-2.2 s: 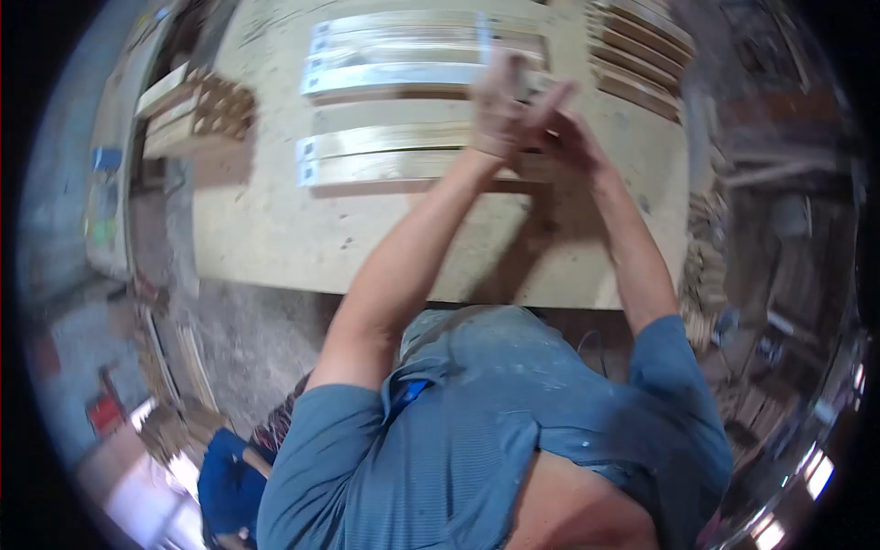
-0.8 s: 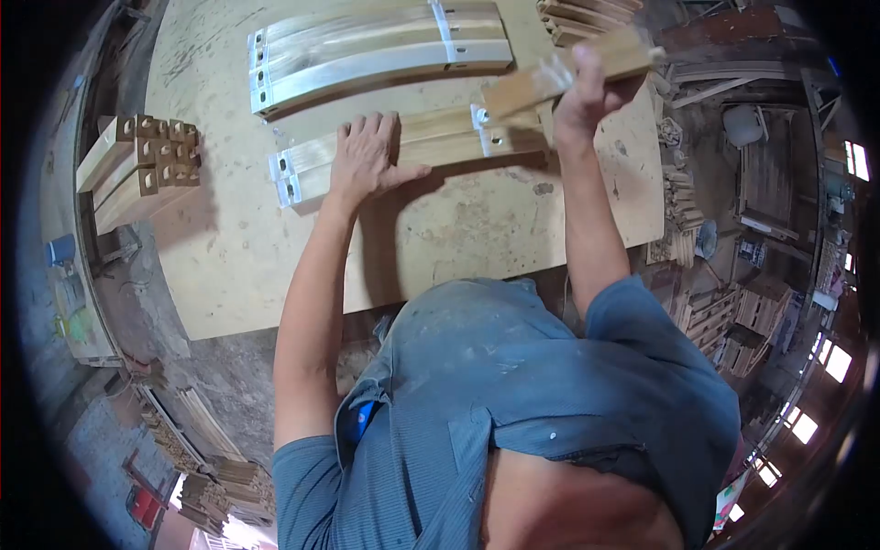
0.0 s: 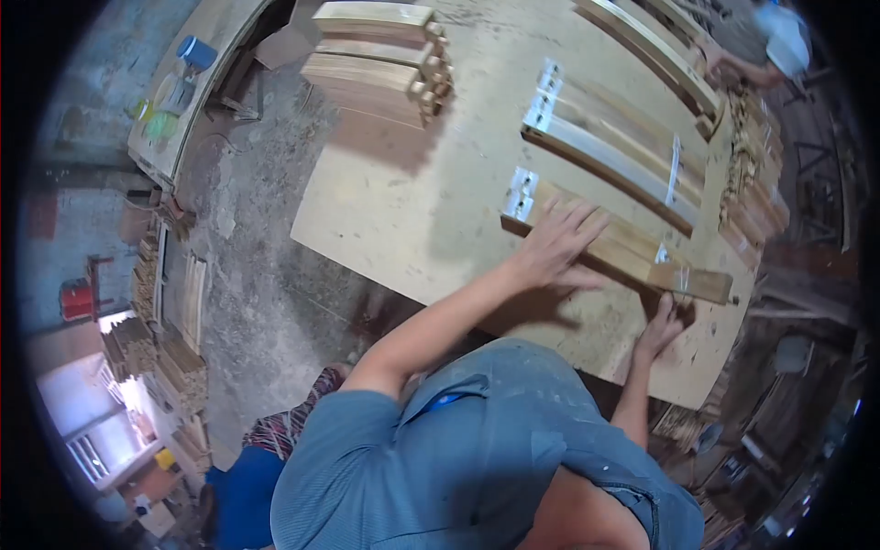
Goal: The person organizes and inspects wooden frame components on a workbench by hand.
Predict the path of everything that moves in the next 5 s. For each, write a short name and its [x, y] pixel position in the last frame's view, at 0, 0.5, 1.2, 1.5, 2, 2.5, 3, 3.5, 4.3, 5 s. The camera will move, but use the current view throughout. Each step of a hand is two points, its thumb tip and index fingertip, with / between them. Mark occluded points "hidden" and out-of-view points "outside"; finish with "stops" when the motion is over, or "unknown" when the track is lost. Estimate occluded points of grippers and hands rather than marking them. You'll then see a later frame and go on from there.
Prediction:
curved slotted wooden rail: [616, 236] [616, 236] [616, 236] [616, 236] [616, 236] [601, 222] [673, 220] [676, 226] [702, 250] [686, 246]
thick tenoned wooden block: [374, 18] [369, 19] [478, 145] [546, 168] [549, 180] [526, 190] stops
left hand: [599, 284]/[603, 218] [380, 248]/[362, 225] [423, 89]/[502, 114] [592, 112]/[582, 133] [554, 162]/[553, 165] [505, 142]/[511, 159] [470, 154]/[535, 156] [569, 102]/[585, 118] [566, 141]/[572, 123] [715, 243]/[671, 198]
right hand: [660, 298]/[676, 298] [403, 38]/[420, 13] [485, 237]/[507, 181] [516, 209]/[530, 182] [519, 222]/[538, 198] [702, 278]/[695, 270] [787, 285]/[778, 274] [788, 308]/[788, 314] [786, 291]/[783, 298] [774, 296]/[769, 289]

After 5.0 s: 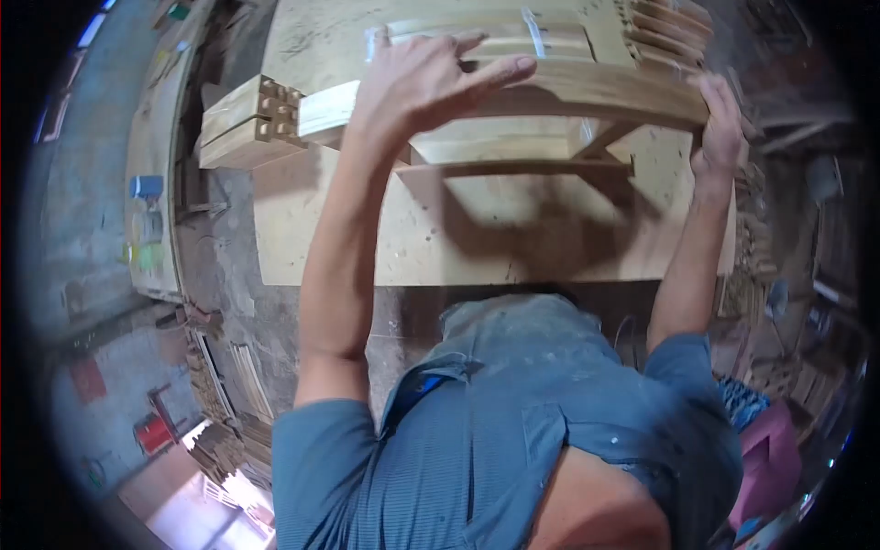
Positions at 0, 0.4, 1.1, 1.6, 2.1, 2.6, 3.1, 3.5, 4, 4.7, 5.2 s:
curved slotted wooden rail: [529, 91] [558, 82] hidden hidden hidden hidden hidden hidden hidden hidden hidden
curved slotted wooden rail: [486, 69] [486, 69] [486, 69] [500, 147] [473, 115] [419, 129] stops
curved slotted wooden rail: [482, 48] [482, 48] [482, 48] [492, 121] [477, 146] stops
thick tenoned wooden block: hidden hidden hidden hidden [227, 111] [227, 111] [272, 199] [317, 170] [359, 115] [342, 147] [354, 141]
short tenoned wooden post: hidden hidden hidden hidden hidden hidden hidden hidden hidden [649, 30] [665, 58]
left hand: [511, 59]/[452, 60] [512, 97]/[422, 82] outside [354, 149]/[368, 142] [366, 99]/[356, 110] [327, 202]/[322, 191] [242, 211]/[270, 182] [282, 182]/[314, 147] [323, 142]/[320, 121] [368, 139]/[340, 126] [568, 146]/[521, 93]
right hand: [705, 81]/[694, 78] [739, 117]/[716, 66] [610, 55]/[612, 60] [610, 124]/[610, 126] [604, 97]/[602, 95] [271, 145]/[261, 111] [297, 217]/[274, 217] [330, 214]/[346, 167] [338, 108]/[333, 68] [399, 105]/[410, 45] [653, 93]/[657, 81]

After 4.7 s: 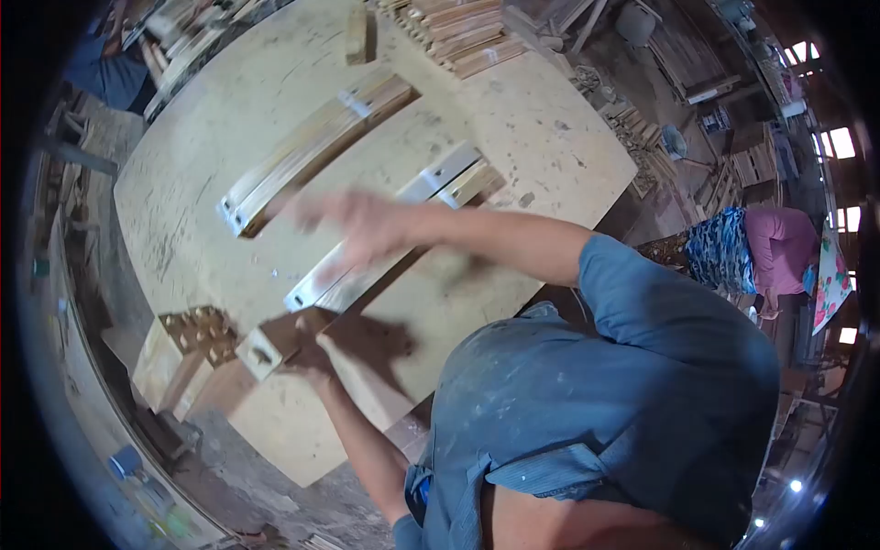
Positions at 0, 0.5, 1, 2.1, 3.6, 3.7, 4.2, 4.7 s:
curved slotted wooden rail: [426, 186] [426, 186] [426, 186] [426, 186] [348, 195] [348, 199] [364, 177] [341, 91]
short tenoned wooden post: [488, 59] [494, 64] [519, 112] [461, 170] [481, 182] stops
left hand: [299, 318]/[265, 321] [477, 208]/[409, 192] [438, 102]/[429, 104] [504, 210]/[421, 190] [226, 377]/[206, 346] [232, 382]/[207, 354] [366, 200]/[316, 247] [284, 141]/[213, 192]
right hand: [322, 283]/[286, 215] [493, 96]/[490, 84] [474, 178]/[463, 155] [483, 165]/[469, 148] [526, 76]/[510, 78] [531, 85]/[513, 84] [537, 85]/[516, 85] outside

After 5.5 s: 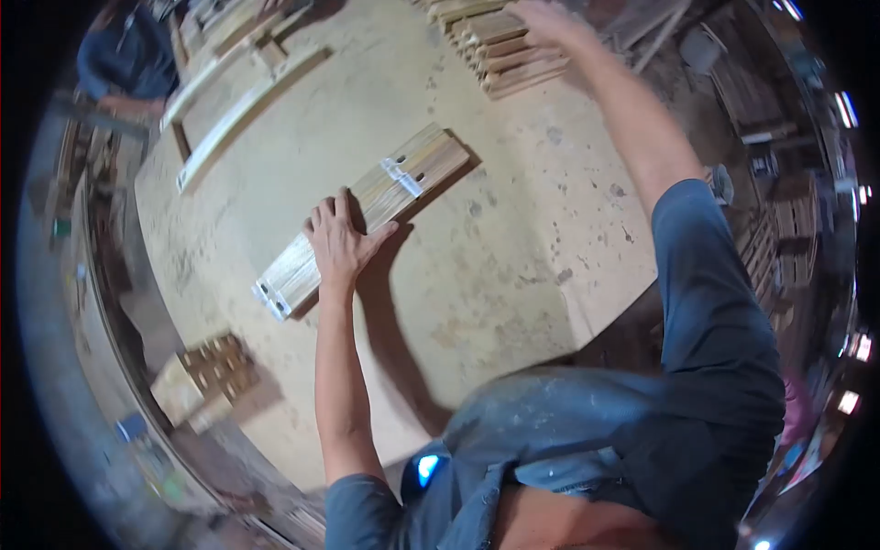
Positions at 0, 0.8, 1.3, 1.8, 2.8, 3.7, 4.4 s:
curved slotted wooden rail: [378, 220] [380, 340] [380, 340] [380, 340] [380, 340] [380, 340] [390, 346]
curved slotted wooden rail: [363, 201] [364, 309] stops
short tenoned wooden post: [502, 27] [457, 261] [429, 225] [452, 205] [453, 213] stops
thick tenoned wooden block: hidden [171, 375] [171, 375] [171, 375] [254, 392] [287, 351] [274, 348]
left hand: [394, 226]/[341, 192] [347, 288]/[364, 245] [415, 213]/[419, 215] [445, 291]/[349, 276] [207, 440]/[210, 406] [203, 376]/[216, 378] [280, 389]/[311, 380]
right hand: [534, 36]/[513, 10] [558, 371]/[545, 367] [455, 250]/[446, 235] [476, 246]/[479, 235] [299, 427]/[289, 398] [292, 355]/[275, 340] [512, 257]/[510, 258]

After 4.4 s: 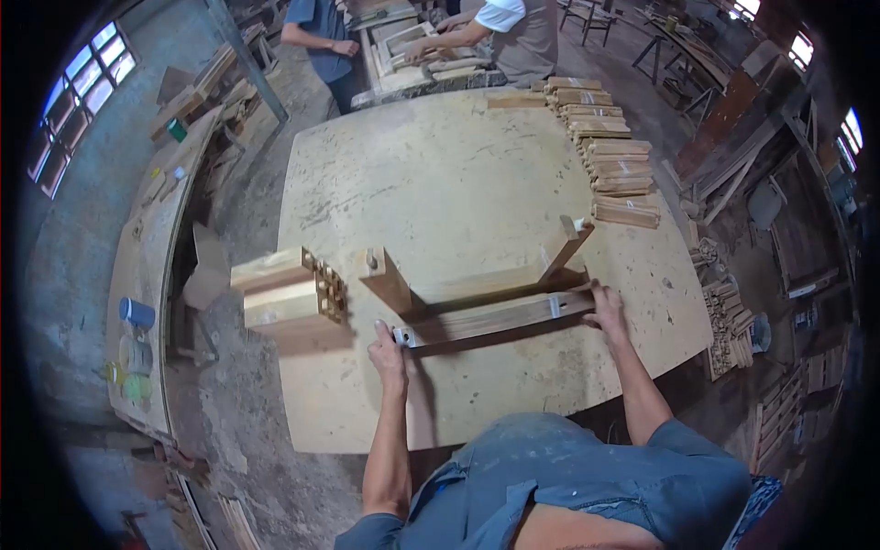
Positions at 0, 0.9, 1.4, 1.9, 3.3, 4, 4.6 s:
curved slotted wooden rail: [495, 319] [497, 217] [497, 233] [486, 224] hidden hidden hidden
left hand: [381, 322]/[400, 337] [344, 231]/[354, 219] [360, 263]/[359, 243] [373, 254]/[368, 258] [546, 190]/[545, 182] [708, 497]/[713, 495] outside
right hand: [596, 282]/[591, 293] [653, 189]/[654, 184] [636, 185]/[632, 178] [627, 182]/[623, 175] [652, 379]/[656, 373] outside outside

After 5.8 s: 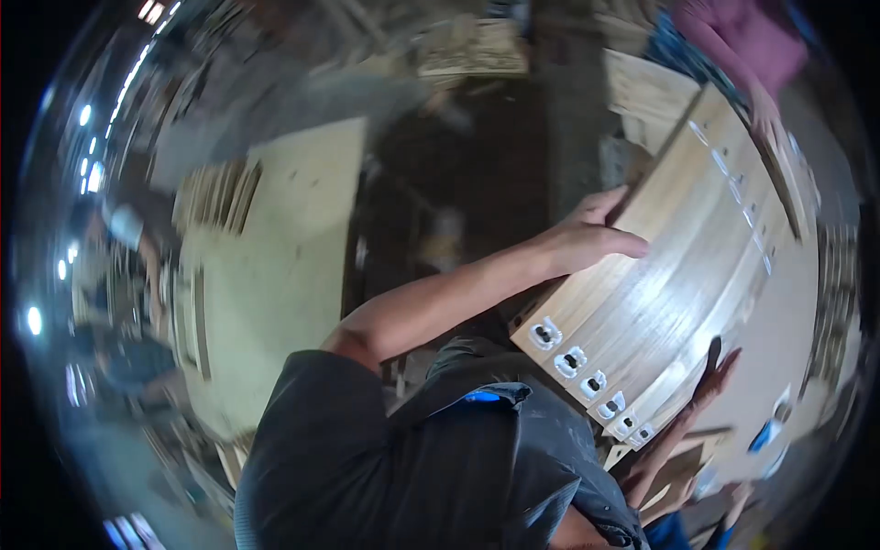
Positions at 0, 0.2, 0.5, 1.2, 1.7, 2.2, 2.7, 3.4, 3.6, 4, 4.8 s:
bunch of slotted wooden rails: [660, 275] [538, 279] [361, 329] [309, 326] [295, 341] stops
curved slotted wooden rail: hidden hidden hidden hidden [335, 333] [318, 332] [323, 361] stops
curved slotted wooden rail: hidden hidden hidden hidden [340, 333] [334, 364] stops
short tenoned wooden post: hidden hidden hidden [259, 195] [259, 195] [259, 195] [255, 201] [218, 294] [233, 292] [277, 271] hidden
left hand: [643, 261]/[651, 193] [452, 314]/[462, 294] [297, 366]/[317, 356] [254, 337]/[253, 337] [292, 419]/[300, 412] [260, 434]/[268, 430] [313, 312]/[282, 324] [205, 292]/[207, 298] [215, 279]/[216, 289] [254, 267]/[244, 284] [338, 499]/[334, 507]
right hand: [726, 365]/[735, 349] [645, 283]/[631, 259] [357, 299]/[375, 276] [265, 339]/[287, 330] [291, 262]/[291, 242] [255, 259]/[257, 235] [257, 205]/[240, 192] [242, 252]/[260, 264] [263, 263]/[259, 264] [289, 271]/[290, 271] [238, 481]/[222, 473]

